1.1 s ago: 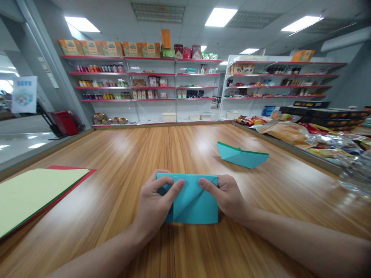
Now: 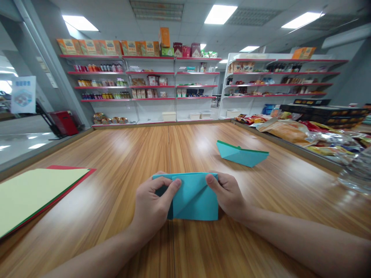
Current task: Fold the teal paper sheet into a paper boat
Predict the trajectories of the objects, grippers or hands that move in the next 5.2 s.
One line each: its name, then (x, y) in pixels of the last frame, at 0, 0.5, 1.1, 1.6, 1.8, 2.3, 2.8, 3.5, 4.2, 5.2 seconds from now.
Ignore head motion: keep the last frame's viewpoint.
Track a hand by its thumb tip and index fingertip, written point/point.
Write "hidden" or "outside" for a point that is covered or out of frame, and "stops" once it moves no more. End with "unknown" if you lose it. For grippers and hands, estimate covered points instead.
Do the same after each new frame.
right hand: (207, 175)/(214, 192) (215, 169)/(227, 188) (203, 177)/(208, 188) (211, 172)/(220, 190) (213, 169)/(224, 189) (213, 171)/(223, 191) (204, 181)/(220, 197) (203, 180)/(221, 197) (204, 180)/(221, 197) (208, 176)/(220, 193)

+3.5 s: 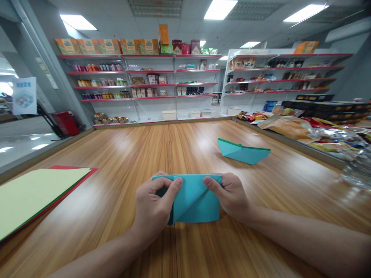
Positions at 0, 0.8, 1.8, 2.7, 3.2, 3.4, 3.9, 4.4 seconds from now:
right hand: (204, 178)/(222, 195) (205, 178)/(223, 195) (209, 174)/(221, 191) (204, 180)/(216, 194) (201, 183)/(213, 196) (202, 183)/(214, 197) stops

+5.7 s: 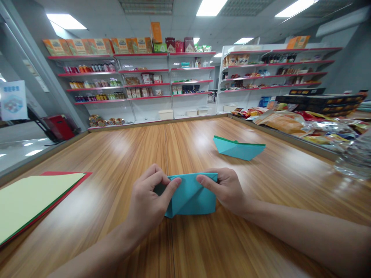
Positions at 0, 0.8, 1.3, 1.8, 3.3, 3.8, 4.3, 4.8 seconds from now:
folded teal paper sheet: (187, 195) (188, 195) (189, 195) (189, 195) (189, 196) (190, 197) (187, 204) (187, 202)
left hand: (176, 179)/(169, 194) (176, 180)/(169, 195) (176, 180)/(168, 196) (177, 180)/(170, 197) (178, 179)/(176, 185) (178, 181)/(177, 189) (184, 191)/(176, 200) (184, 186)/(179, 197)
right hand: (198, 178)/(195, 186) (198, 178)/(197, 187) (198, 178)/(198, 187) (199, 178)/(197, 188) (200, 176)/(203, 191) (199, 182)/(207, 197) (197, 181)/(205, 198) (199, 181)/(209, 198)

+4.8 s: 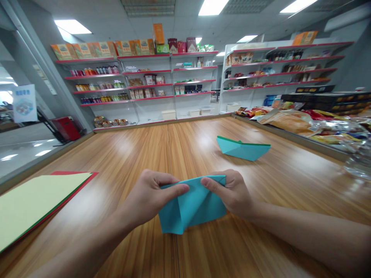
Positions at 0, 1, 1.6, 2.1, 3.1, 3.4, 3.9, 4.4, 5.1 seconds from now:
folded teal paper sheet: (191, 203) (192, 204) (192, 203) (193, 203) (194, 205) (193, 204) (193, 204) (189, 185) (199, 184)
left hand: (188, 187)/(183, 198) (189, 189)/(181, 201) (188, 190)/(182, 202) (190, 190)/(185, 200) (188, 186)/(188, 190) (186, 185)/(187, 189) (187, 186)/(186, 192) (174, 171)/(176, 174) (183, 176)/(186, 182)
right hand: (203, 182)/(213, 199) (204, 183)/(217, 200) (204, 184)/(217, 200) (205, 184)/(212, 199) (201, 185)/(197, 190) (200, 189)/(195, 191) (199, 190)/(198, 194) (215, 162)/(196, 170) (199, 173)/(196, 167)

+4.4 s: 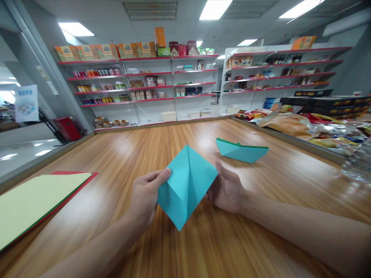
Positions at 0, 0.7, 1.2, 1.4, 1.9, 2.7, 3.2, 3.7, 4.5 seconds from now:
folded teal paper sheet: (187, 185) (196, 184) (187, 214) (186, 213) (188, 217) (184, 214) (187, 193) (183, 200) (179, 198)
left hand: (172, 171)/(174, 175) (181, 176)/(184, 182) (179, 175)/(166, 197) (175, 177)/(162, 198) (174, 180)/(161, 202) (169, 176)/(157, 199) (181, 186)/(181, 193) (173, 178)/(178, 186) (163, 169)/(167, 176)
right hand: (212, 163)/(193, 170) (196, 173)/(194, 168) (184, 199)/(180, 188) (182, 198)/(177, 187) (185, 203)/(179, 194) (188, 206)/(180, 206) (190, 191)/(191, 197) unknown

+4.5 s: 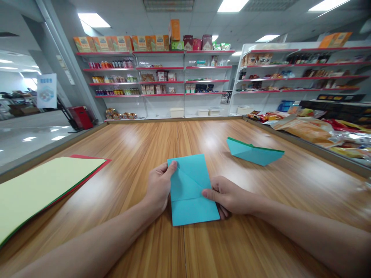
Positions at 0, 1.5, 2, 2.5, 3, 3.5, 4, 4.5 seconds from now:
folded teal paper sheet: (192, 190) (205, 210) (206, 204) stops
left hand: (179, 161)/(181, 168) (199, 210)/(209, 192) (209, 219)/(207, 184) (197, 215)/(219, 198) (201, 218)/(219, 216) (201, 228)/(210, 226) (201, 229)/(212, 233) (200, 232)/(210, 231)
right hand: (201, 193)/(216, 210) (219, 217)/(235, 217) (217, 223)/(230, 221) (215, 220)/(226, 229) (214, 219)/(225, 228) (214, 221)/(224, 228) (213, 220)/(224, 228) (216, 210)/(226, 217)

